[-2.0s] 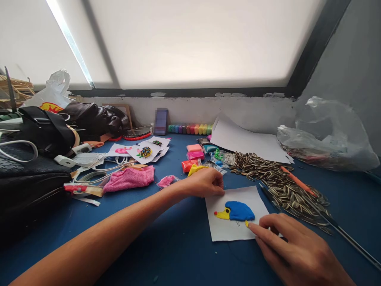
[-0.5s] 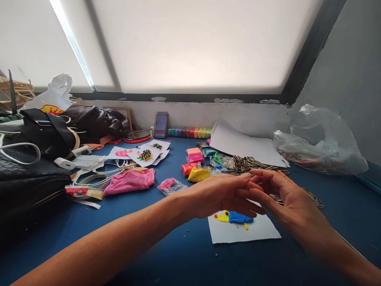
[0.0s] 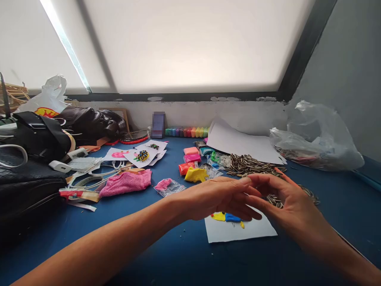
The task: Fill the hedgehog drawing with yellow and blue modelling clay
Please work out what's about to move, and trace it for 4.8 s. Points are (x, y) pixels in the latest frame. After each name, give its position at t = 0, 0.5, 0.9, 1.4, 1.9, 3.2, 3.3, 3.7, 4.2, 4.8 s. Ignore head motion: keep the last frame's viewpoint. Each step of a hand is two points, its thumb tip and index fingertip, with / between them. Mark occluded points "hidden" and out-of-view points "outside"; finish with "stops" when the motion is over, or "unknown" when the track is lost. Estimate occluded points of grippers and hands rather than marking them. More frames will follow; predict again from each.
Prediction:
small yellow clay piece: hidden hidden hidden hidden (253, 199) (234, 214) (232, 220) (233, 222) stops
left hand: (252, 180)/(269, 201) (256, 181)/(269, 200) (262, 186)/(272, 203) (258, 192)/(254, 201) (262, 192)/(256, 207) (222, 183)/(223, 186) (219, 192)/(220, 192) (216, 197)/(220, 195) stops
right hand: (246, 194)/(245, 180) (248, 195)/(248, 179) (251, 191)/(250, 179) (257, 192)/(256, 193) (249, 202)/(249, 200) (242, 216)/(238, 220) (239, 221)/(235, 228) (238, 222)/(235, 229) (237, 221)/(237, 231) (245, 235)/(234, 226)

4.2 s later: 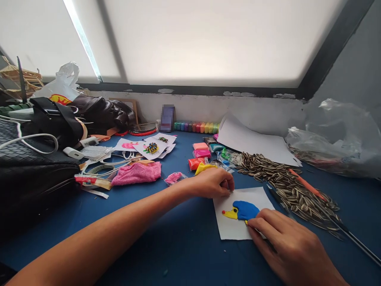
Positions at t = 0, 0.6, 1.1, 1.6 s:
right hand: (253, 222)/(251, 231) (261, 236)/(247, 226) unknown

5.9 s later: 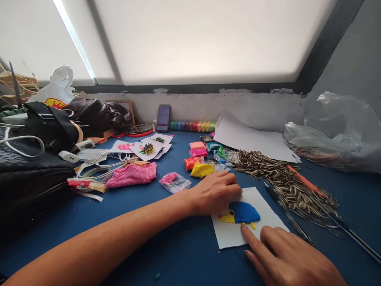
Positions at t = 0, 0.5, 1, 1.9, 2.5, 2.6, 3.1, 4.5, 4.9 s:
left hand: (230, 195)/(235, 197) (229, 195)/(235, 197) (230, 193)/(238, 193) (215, 191)/(217, 191) (222, 183)/(231, 181) (226, 186)/(232, 179) (222, 181)/(228, 183) (226, 192)/(228, 199) (225, 193)/(228, 199)

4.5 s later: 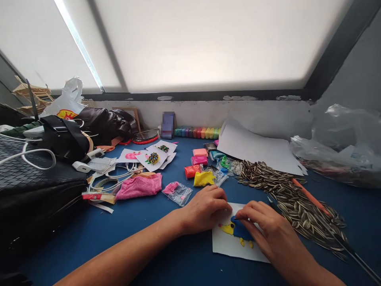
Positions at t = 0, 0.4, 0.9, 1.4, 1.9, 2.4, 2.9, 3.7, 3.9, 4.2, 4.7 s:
striped sunflower seed: hidden hidden hidden hidden hidden (244, 183) (242, 193) (237, 215) stops
right hand: (240, 215)/(236, 222) (241, 217)/(234, 221) (239, 217)/(236, 226) (239, 218)/(237, 228) (258, 199)/(254, 202) (251, 184)/(245, 184) (249, 181)/(249, 184) (242, 214)/(236, 220) (242, 213)/(234, 218) (240, 214)/(233, 220) (239, 214)/(233, 222)

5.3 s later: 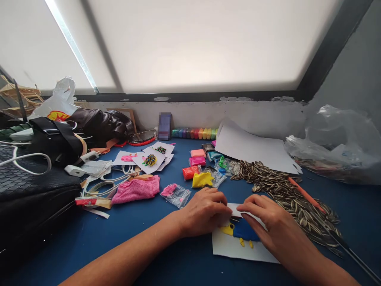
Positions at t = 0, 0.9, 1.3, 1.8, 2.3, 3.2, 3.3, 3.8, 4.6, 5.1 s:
striped sunflower seed: hidden hidden hidden hidden hidden (260, 187) (262, 188) (255, 198) (242, 219) (239, 217)
left hand: (227, 214)/(229, 218) (225, 216)/(227, 221) (225, 219)/(228, 223) (222, 205)/(226, 204) (222, 206)/(223, 206) (226, 200)/(227, 203) (226, 199)/(227, 203) (227, 198)/(227, 202) (223, 197)/(232, 202) (222, 205)/(233, 210)
right hand: (243, 212)/(234, 214) (239, 215)/(240, 226) (239, 214)/(241, 223) (277, 185)/(269, 180) (268, 185)/(263, 187) (266, 187)/(260, 187) (268, 188)/(261, 189) (254, 199)/(246, 204) (248, 218)/(241, 224) (245, 217)/(241, 224)

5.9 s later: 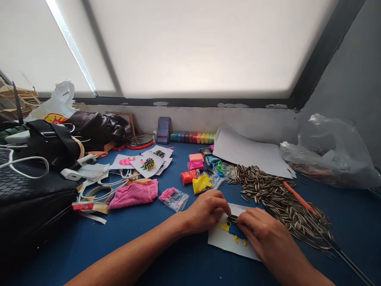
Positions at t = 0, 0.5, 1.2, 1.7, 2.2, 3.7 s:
left hand: (219, 210)/(230, 218) (220, 209)/(230, 219) (230, 217)/(230, 218) stops
right hand: (240, 220)/(239, 231) (241, 218)/(241, 229) (241, 216)/(238, 223) (236, 216)/(233, 223) (241, 216)/(240, 222) (240, 219)/(243, 229)

